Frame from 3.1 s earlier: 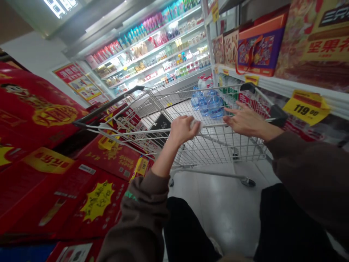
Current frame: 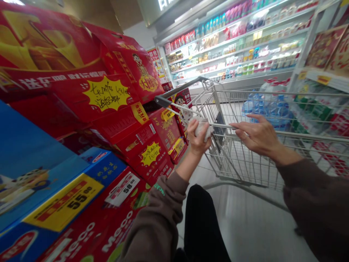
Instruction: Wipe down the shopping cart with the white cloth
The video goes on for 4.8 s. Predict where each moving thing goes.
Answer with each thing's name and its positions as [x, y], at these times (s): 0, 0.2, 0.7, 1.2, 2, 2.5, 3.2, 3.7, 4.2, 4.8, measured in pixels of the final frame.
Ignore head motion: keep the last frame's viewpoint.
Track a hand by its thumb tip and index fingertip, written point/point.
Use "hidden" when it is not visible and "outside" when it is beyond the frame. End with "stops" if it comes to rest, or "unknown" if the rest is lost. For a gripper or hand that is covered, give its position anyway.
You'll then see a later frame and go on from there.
white cloth: [201, 130] [189, 125] [209, 144] [220, 129] [243, 133] [206, 139] [210, 144] [216, 139] [234, 154] [226, 145]
metal shopping cart: [256, 138] [251, 137] [258, 138] [261, 141] [266, 146] [264, 150] [259, 149] [259, 148] stops
left hand: [203, 130]/[202, 123] [198, 130]/[196, 123] [213, 147]/[210, 137] [222, 137]/[220, 119] [238, 142]/[247, 123] [213, 148]/[207, 135] [216, 148]/[204, 137] [230, 140]/[207, 132] [230, 152]/[243, 147] [222, 147]/[233, 136]
right hand: [236, 131]/[229, 126] [236, 132]/[229, 126] [236, 133]/[227, 127] [261, 135]/[247, 126] [315, 143]/[299, 147] [307, 156]/[302, 155] [302, 155]/[299, 156] [297, 157]/[299, 158] [294, 159]/[296, 155] [292, 158]/[295, 156]

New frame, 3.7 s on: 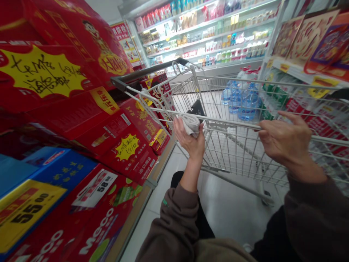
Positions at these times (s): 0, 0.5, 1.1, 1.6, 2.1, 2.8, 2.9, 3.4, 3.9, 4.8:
white cloth: [190, 124] [207, 138] [201, 130] [212, 136] [212, 134] [231, 132] [232, 141] [226, 140] [218, 141] [218, 146]
left hand: [204, 125]/[180, 117] [204, 136]/[215, 130] [198, 132]/[205, 120] [201, 135]/[211, 122] [209, 139]/[209, 123] [227, 136]/[231, 119] [229, 144]/[239, 130] [220, 147]/[231, 128] [216, 144]/[218, 133] [215, 150]/[223, 138]
right hand: [258, 133]/[260, 135] [255, 136]/[257, 132] [254, 135]/[257, 134] [251, 136]/[255, 134] [276, 138]/[262, 122] [283, 138]/[267, 133] [281, 138]/[266, 132] [275, 139]/[256, 132] [255, 141]/[246, 132] [263, 137]/[253, 126]

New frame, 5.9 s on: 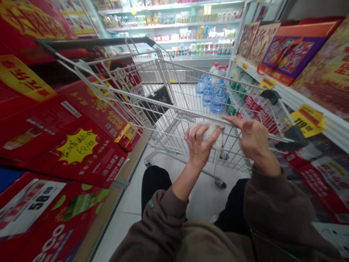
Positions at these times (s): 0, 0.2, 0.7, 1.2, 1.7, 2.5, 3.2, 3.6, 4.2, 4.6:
white cloth: [209, 135] [210, 137] [238, 123] [248, 113] [245, 137] [243, 128] [224, 123] [220, 116] [214, 117] [199, 120]
metal shopping cart: [194, 119] [195, 118] [193, 112] [200, 109] [202, 106] [200, 109] [203, 110] [200, 110] [194, 110] [192, 111]
left hand: [209, 136]/[220, 130] [211, 138]/[220, 130] [233, 127]/[249, 119] [252, 124]/[263, 120] [250, 141]/[257, 138] [247, 134]/[256, 131] [227, 126]/[234, 120] [220, 118]/[230, 112] [220, 122]/[230, 116] [204, 122]/[212, 116]
right hand: [245, 122]/[223, 118] [257, 121]/[235, 114] [289, 110]/[258, 117] [285, 101]/[254, 109] [286, 103]/[258, 115] [274, 110]/[251, 111] [273, 110]/[251, 112] [278, 110]/[254, 112] [282, 106]/[262, 113] [237, 102]/[221, 104]

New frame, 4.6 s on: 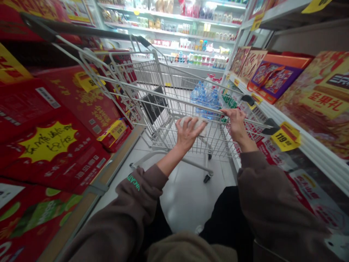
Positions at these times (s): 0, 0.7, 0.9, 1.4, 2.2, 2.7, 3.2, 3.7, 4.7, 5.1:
white cloth: [194, 125] [176, 118] [181, 112] [162, 107] [149, 117] [137, 117] [128, 109] [150, 114] [155, 122] [159, 134]
metal shopping cart: [188, 116] [186, 114] [187, 111] [183, 111] [183, 115] [176, 115] [177, 117] [178, 119] [186, 117] [186, 120]
left hand: [198, 128]/[207, 123] [180, 120]/[187, 113] [183, 116]/[191, 109] [165, 110]/[174, 103] [149, 117]/[158, 111] [136, 117]/[146, 109] [125, 114]/[132, 104] [147, 116]/[154, 105] [156, 127]/[164, 121] [158, 134]/[166, 129]
right hand: [232, 113]/[216, 113] [217, 106]/[209, 105] [209, 101]/[200, 102] [199, 102]/[188, 99] [165, 94]/[164, 98] [150, 88]/[150, 96] [151, 89]/[152, 96] [155, 89]/[155, 97] [165, 92]/[161, 98] [165, 93]/[161, 99]

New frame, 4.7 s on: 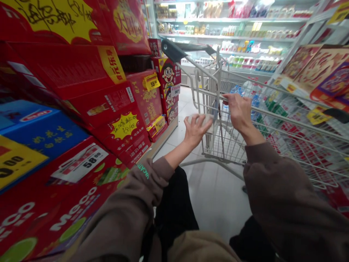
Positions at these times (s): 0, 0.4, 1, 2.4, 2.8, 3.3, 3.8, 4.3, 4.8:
white cloth: [203, 122] [204, 134] [206, 133] [239, 132] [237, 145] [240, 141] [241, 143] [234, 140] [254, 136]
metal shopping cart: [245, 122] [246, 125] [248, 128] [265, 127] [269, 128] [269, 130] [271, 127] [256, 126] [261, 128]
left hand: [204, 127]/[212, 122] [203, 134]/[211, 130] [204, 138]/[211, 135] [236, 133]/[249, 123] [243, 148]/[248, 147] [246, 144]/[252, 142] [247, 147]/[253, 146] [240, 145]/[247, 143] [256, 139]/[268, 136]
right hand: [232, 96]/[219, 101] [233, 97]/[219, 102] [238, 100]/[222, 104] [287, 121]/[263, 110] [289, 122]/[265, 112] [294, 121]/[265, 111] [292, 123]/[265, 111] [324, 130]/[292, 128] [323, 131]/[291, 132]

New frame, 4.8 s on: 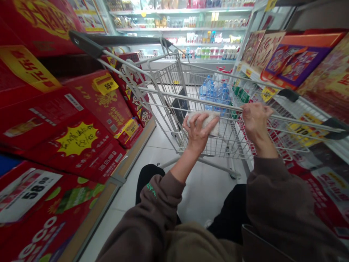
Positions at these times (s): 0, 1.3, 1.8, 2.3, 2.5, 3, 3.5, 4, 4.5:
white cloth: [206, 123] [211, 125] [212, 141] [212, 131] [212, 140] [219, 131] [216, 144] [219, 135] [226, 128]
metal shopping cart: [208, 115] [213, 114] [214, 114] [213, 116] [214, 115] [214, 116] [214, 116] [216, 116] [217, 114]
left hand: [209, 126]/[217, 121] [211, 130]/[222, 119] [212, 144]/[223, 138] [215, 134]/[223, 128] [213, 144]/[222, 138] [222, 132]/[232, 127] [216, 145]/[226, 140] [220, 137]/[231, 131] [226, 131]/[238, 122]
right hand: [247, 108]/[233, 114] [244, 112]/[235, 116] [243, 113]/[235, 115] [243, 113]/[234, 115] [243, 113]/[234, 116] [243, 114]/[233, 115] [251, 118]/[243, 110] [268, 125]/[252, 115] [256, 128]/[246, 115]

